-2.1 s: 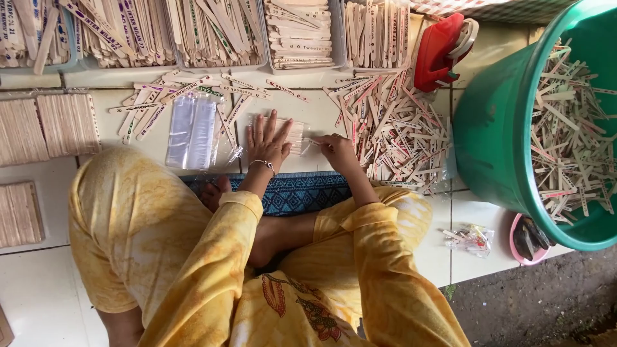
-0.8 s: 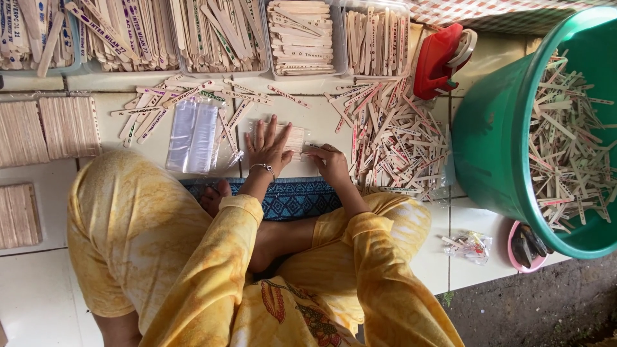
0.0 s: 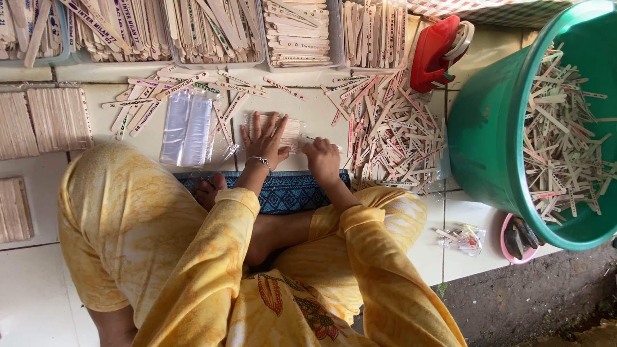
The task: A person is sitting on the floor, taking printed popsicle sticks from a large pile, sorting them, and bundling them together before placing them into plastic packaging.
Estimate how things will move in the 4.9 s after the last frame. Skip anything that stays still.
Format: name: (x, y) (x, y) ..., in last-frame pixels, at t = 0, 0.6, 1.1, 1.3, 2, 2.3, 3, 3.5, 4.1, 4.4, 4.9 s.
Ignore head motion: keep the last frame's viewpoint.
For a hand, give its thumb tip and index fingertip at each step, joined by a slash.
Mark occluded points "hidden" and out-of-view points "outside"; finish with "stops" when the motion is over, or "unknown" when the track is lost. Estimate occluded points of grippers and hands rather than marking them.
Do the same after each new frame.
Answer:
clear packet of popsicle sticks: (276, 134) (276, 135) (299, 151) (289, 191) (285, 211) (288, 207) (266, 199) (267, 200) (271, 206) (270, 205) (273, 186)
left hand: (287, 151)/(285, 116) (290, 150)/(286, 120) (299, 155)/(300, 145) (291, 192)/(290, 191) (292, 213)/(292, 205) (291, 213)/(293, 206) (263, 185)/(260, 179) (270, 189)/(267, 183) (276, 197)/(271, 191) (265, 194)/(264, 190) (272, 165)/(270, 167)
right hand: (304, 147)/(305, 151) (321, 155)/(322, 154) (312, 153)/(310, 147) (291, 190)/(287, 185) (283, 222)/(281, 219) (286, 214)/(287, 193) (274, 191)/(275, 184) (266, 188)/(260, 185) (280, 198)/(270, 193) (284, 198)/(287, 190) (286, 184)/(290, 169)

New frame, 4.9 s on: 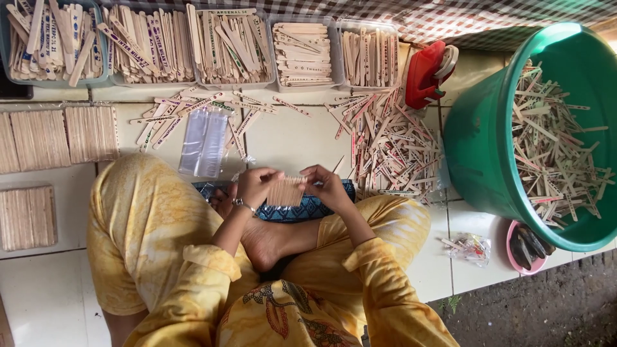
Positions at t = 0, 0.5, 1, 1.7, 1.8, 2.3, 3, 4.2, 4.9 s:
clear packet of popsicle sticks: (285, 191) (291, 138) (295, 130) (295, 131) (294, 127) (300, 121) (354, 120) (355, 122) (358, 116)
left hand: (284, 171)/(282, 174) (281, 128)/(272, 120) (282, 129)/(284, 128) (283, 130)/(286, 123) (283, 124)/(286, 122) (290, 118)/(289, 116) (345, 117)/(345, 121) (346, 115)/(348, 120) (351, 116)/(346, 121)
right hand: (297, 188)/(300, 174) (303, 139)/(311, 136) (309, 131)/(312, 127) (306, 132)/(310, 123) (309, 128)/(307, 127) (386, 93)/(384, 81) (442, 78)/(443, 83) (436, 98)/(433, 100) (358, 115)/(355, 121)

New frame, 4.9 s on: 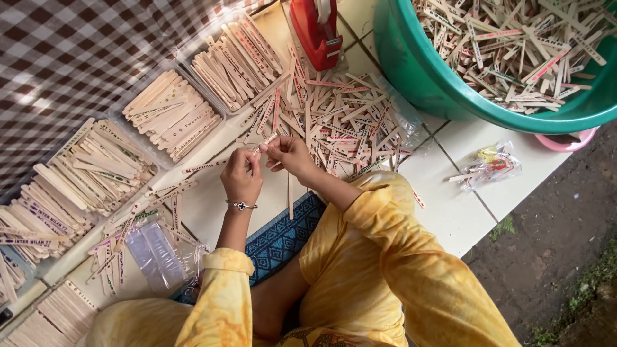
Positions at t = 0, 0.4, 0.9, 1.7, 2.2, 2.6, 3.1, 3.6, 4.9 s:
clear packet of popsicle sticks: (263, 147) (254, 162) (262, 230) outside outside outside outside outside outside
left hand: (257, 152)/(253, 164) (250, 169)/(241, 178) (251, 256)/(250, 258) outside outside outside outside outside outside
right hand: (261, 147)/(266, 152) (255, 173)/(268, 173) (260, 240)/(257, 240) outside/(178, 345) (208, 337)/(199, 338) (216, 328)/(207, 332) (221, 326)/(213, 332) (220, 327)/(213, 332) (222, 325)/(218, 331)

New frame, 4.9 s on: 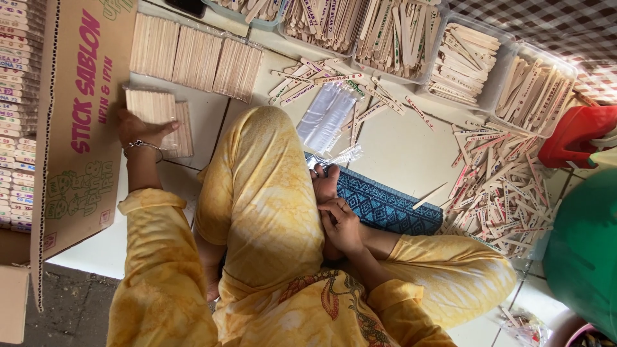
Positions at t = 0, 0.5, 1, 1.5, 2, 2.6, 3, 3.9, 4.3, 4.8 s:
empty clear plastic sleeve: hidden hidden hidden (365, 158) (365, 158) (365, 158) (365, 158) (348, 148) (385, 146) (396, 164)
handful of loose printed sticks: hidden hidden hidden hidden (510, 173) (500, 161) (496, 155) (548, 187) (543, 181) (530, 168)
left hand: (177, 127)/(132, 116) (159, 129)/(138, 104) (193, 122)/(147, 96) (354, 122)/(360, 101) (411, 147)/(426, 125) (468, 164)/(454, 143) (447, 179)/(450, 162) (343, 155)/(338, 150) (372, 138)/(370, 136) (384, 146)/(374, 142)
right hand: (322, 208)/(318, 208) (322, 209)/(318, 208) (389, 198)/(387, 186) (482, 226)/(524, 182) (497, 204)/(540, 172) (493, 177)/(535, 168) (474, 168)/(519, 163) (538, 185)/(575, 194) (512, 187)/(546, 192) (510, 177)/(558, 174)

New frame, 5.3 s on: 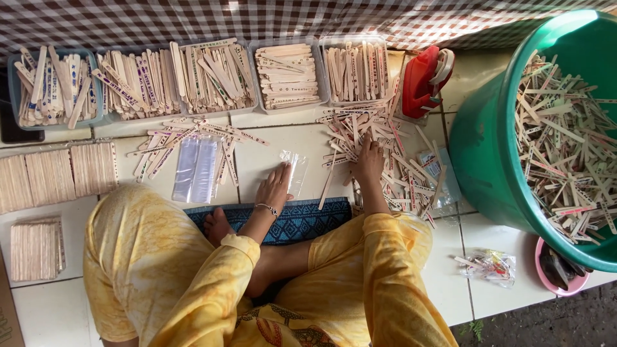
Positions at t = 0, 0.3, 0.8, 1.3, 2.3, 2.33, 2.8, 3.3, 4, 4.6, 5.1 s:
empty clear plastic sleeve: (292, 173) (283, 166) (276, 152) stops
handful of loose printed sticks: (359, 137) (365, 132) (357, 134) (373, 136) hidden hidden hidden hidden hidden hidden hidden
bundle of printed popsicle sticks: hidden hidden hidden hidden hidden hidden (357, 147) (368, 141) (375, 154) (358, 139) (309, 130)
left hand: (291, 197)/(289, 164) (294, 186)/(275, 155) (355, 159)/(350, 163) (325, 169)/(325, 172) (293, 199)/(297, 182) (293, 199)/(297, 181) (274, 180)/(277, 156) (285, 183)/(265, 143) (357, 192)/(355, 134) (349, 151)/(351, 142) (322, 131)/(320, 127)
right hand: (352, 164)/(370, 134) (362, 156)/(377, 145) (356, 159)/(370, 144) (356, 159)/(360, 139) (463, 259)/(465, 268) (460, 249)/(465, 257) (331, 170)/(367, 133) (361, 163)/(371, 155) (367, 152)/(387, 148) (433, 125)/(413, 115) (353, 121)/(365, 116)

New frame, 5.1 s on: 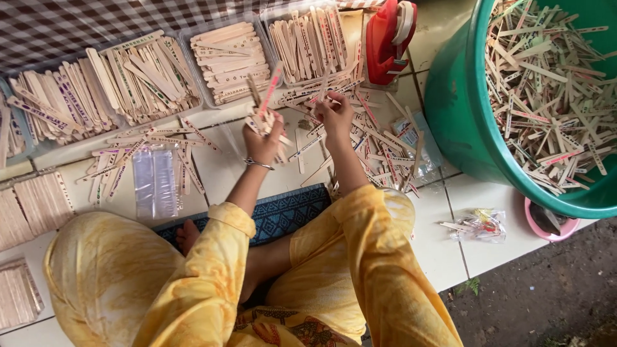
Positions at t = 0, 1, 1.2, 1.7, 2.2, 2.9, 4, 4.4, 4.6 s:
bundle of printed popsicle sticks: (267, 123) (309, 140) (286, 136) (277, 152) (282, 150) (298, 143) (293, 140) (288, 151) (294, 149)
left hand: (282, 122)/(278, 118) (317, 151)/(312, 142) (305, 125)/(300, 124) (288, 125)/(278, 136) (295, 137)/(286, 137) (309, 130)/(303, 136) (303, 134)/(298, 134) (307, 147)/(306, 142) (308, 150)/(306, 144)
right hand: (318, 102)/(330, 94) (323, 133)/(311, 120) (359, 122)/(347, 111) (308, 153)/(319, 133) (318, 150)/(326, 142) (313, 146)/(310, 138) (331, 131)/(342, 107) (282, 149)/(282, 131) (288, 149)/(294, 124)

